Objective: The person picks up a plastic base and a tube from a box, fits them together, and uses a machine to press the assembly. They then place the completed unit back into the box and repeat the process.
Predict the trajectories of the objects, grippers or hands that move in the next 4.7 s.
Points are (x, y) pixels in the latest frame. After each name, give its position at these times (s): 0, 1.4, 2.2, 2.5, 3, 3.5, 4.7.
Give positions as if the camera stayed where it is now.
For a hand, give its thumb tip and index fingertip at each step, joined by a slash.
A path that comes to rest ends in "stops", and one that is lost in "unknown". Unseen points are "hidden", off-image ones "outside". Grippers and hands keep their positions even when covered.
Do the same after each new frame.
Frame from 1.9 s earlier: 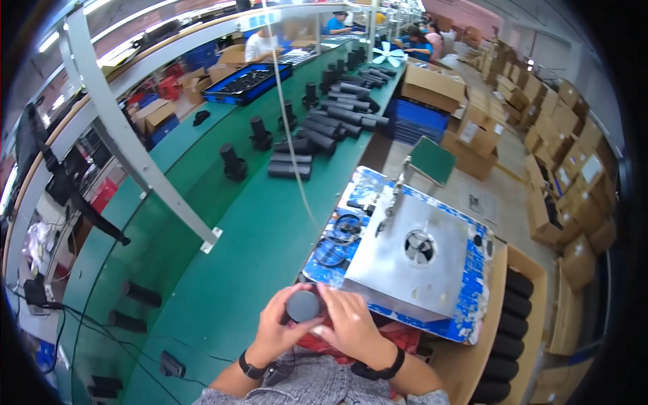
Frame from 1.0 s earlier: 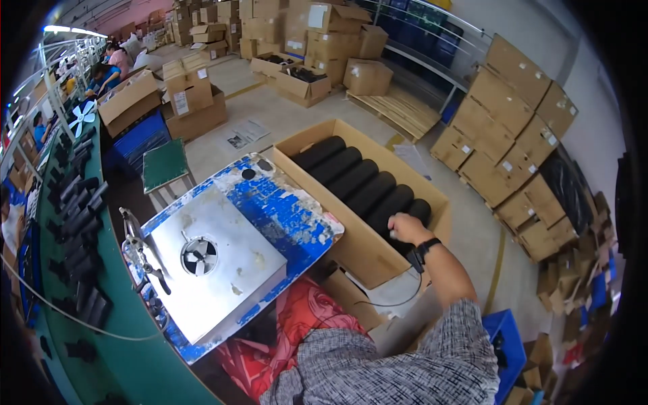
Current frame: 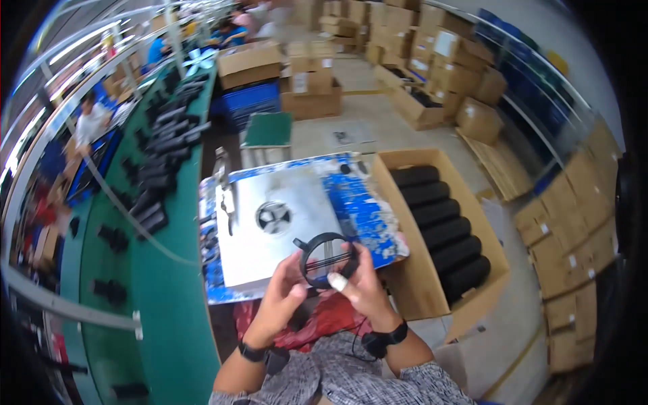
black plastic ring base: (328, 260) (268, 209) (268, 216) stops
black plastic tube: (130, 391) (130, 391) (130, 391) (130, 391) (130, 391) (130, 391) (165, 340)
left hand: (306, 286)/(299, 261) (267, 215)/(255, 204) (188, 222)/(198, 224) (189, 209)/(204, 213) (277, 232)/(272, 226) (280, 230)/(276, 227) (178, 342)/(148, 327)
right hand: (332, 275)/(344, 246) (277, 214)/(284, 198) (268, 237)/(273, 196) (269, 236)/(277, 196) (276, 212)/(277, 195) (279, 208)/(278, 194) (266, 328)/(257, 291)

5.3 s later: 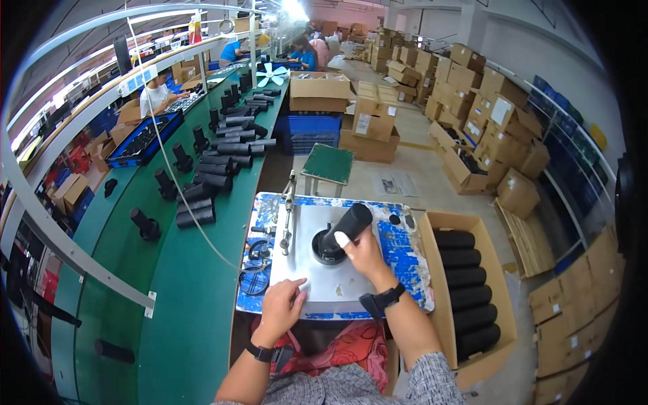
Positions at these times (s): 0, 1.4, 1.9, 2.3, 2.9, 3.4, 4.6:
black plastic ring base: (329, 247) (329, 247) (329, 247) (329, 247) (282, 255) (222, 301) (160, 240)
black plastic tube: (346, 228) (330, 233) (334, 233) (332, 233) (308, 283) (203, 326) (151, 230)
left hand: (304, 293)/(303, 282) (301, 294)/(303, 285) (268, 250)/(269, 243) (263, 227)/(261, 223) (264, 332)/(258, 321) (257, 351)/(253, 343) (203, 294)/(189, 276)
right hand: (338, 237)/(352, 218) (329, 245)/(338, 219) (328, 250)/(336, 226) (325, 249)/(338, 230) (321, 283)/(324, 254) (390, 283)/(393, 266) (450, 320)/(453, 314)

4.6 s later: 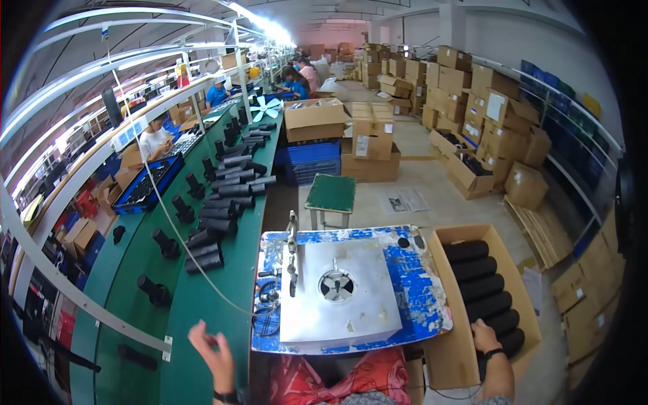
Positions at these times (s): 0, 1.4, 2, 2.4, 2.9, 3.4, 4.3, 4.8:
black plastic ring base: hidden (441, 322) (329, 365) (327, 374) (335, 346) (339, 275) (335, 282) (334, 282)
left hand: (217, 336)/(201, 321) (339, 370)/(340, 351) (331, 372)/(322, 350) (326, 379)/(320, 357) (328, 352)/(321, 335) (337, 282)/(326, 270) (254, 280)/(251, 276) (251, 256)/(255, 259)
right hand: (471, 334)/(473, 328) (439, 342)/(457, 306) (344, 370)/(344, 346) (345, 383)/(343, 356) (344, 356)/(349, 329) (344, 283)/(355, 267) (335, 301)/(344, 264) (333, 300)/(343, 263)

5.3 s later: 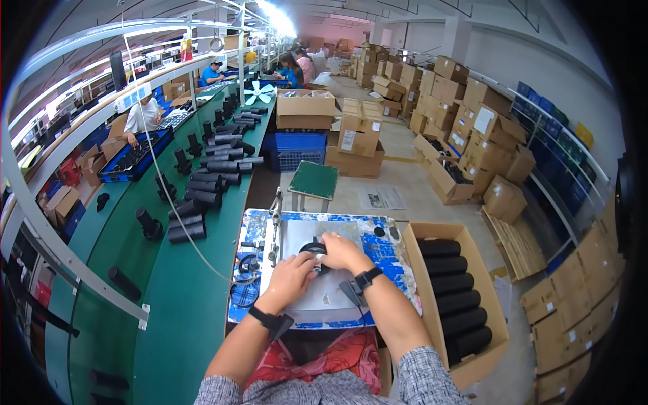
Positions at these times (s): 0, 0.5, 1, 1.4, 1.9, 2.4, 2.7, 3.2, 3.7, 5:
black plastic ring base: (314, 257) (313, 257) (317, 259) (317, 259) (317, 259) (317, 259) (317, 259) (317, 259) (317, 259) (238, 306)
black plastic tube: (125, 283) (125, 283) (125, 283) (121, 265) (211, 267) (335, 236) (325, 236) (317, 244) (319, 245) (228, 329)
left hand: (313, 273)/(314, 266) (318, 275)/(318, 269) (197, 271)/(198, 259) (129, 276)/(127, 263) (219, 257)/(206, 234) (290, 297)/(292, 290) (293, 302)/(295, 298) (294, 303)/(295, 300) (255, 254)/(256, 250) (267, 362)/(255, 350)
right hand: (322, 259)/(323, 239) (326, 253)/(326, 244) (357, 260)/(358, 253) (344, 293)/(347, 289) (296, 295)/(298, 272) (329, 241)/(340, 225) (321, 247)/(336, 229) (314, 256)/(328, 236) (314, 259)/(327, 238) (330, 318)/(335, 311)

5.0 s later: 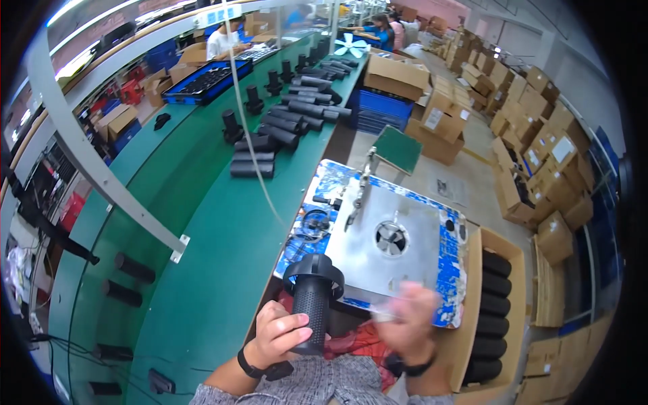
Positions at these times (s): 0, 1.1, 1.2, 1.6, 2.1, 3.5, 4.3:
black plastic ring base: (314, 277) (215, 177) stops
black plastic tube: (310, 316) (208, 164) stops
black plastic ring base: hidden hidden hidden hidden (498, 322) (397, 240) (394, 236)
left hand: (315, 341)/(311, 328) (223, 212)/(213, 191) (247, 254)/(240, 234) (280, 296)/(279, 280) (336, 313)/(344, 303) (389, 241)/(383, 227) (325, 206)/(321, 197)
right hand: (394, 309)/(404, 305) (459, 363)/(467, 347) (459, 363)/(469, 347) (463, 375)/(477, 364) (486, 339)/(509, 321) (400, 247)/(417, 234) (387, 251)/(408, 223)

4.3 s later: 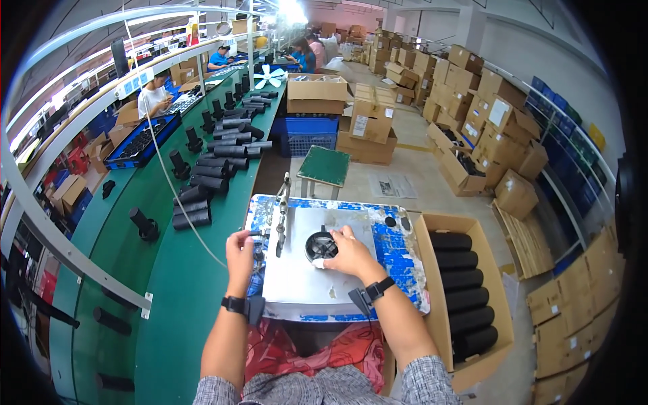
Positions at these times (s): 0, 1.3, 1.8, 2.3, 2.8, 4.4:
black plastic tube: (121, 316) (121, 316) (121, 316) (121, 316) (115, 268) (325, 234)
left hand: (252, 239)/(247, 233) (322, 266)/(323, 259) (312, 273)/(314, 258) (90, 292)/(88, 289) (125, 264)/(120, 259) outside
right hand: (319, 263)/(333, 232) (331, 245)/(334, 232) (338, 244)/(342, 230) (364, 280)/(368, 278) (354, 285)/(358, 282) (314, 246)/(338, 225)

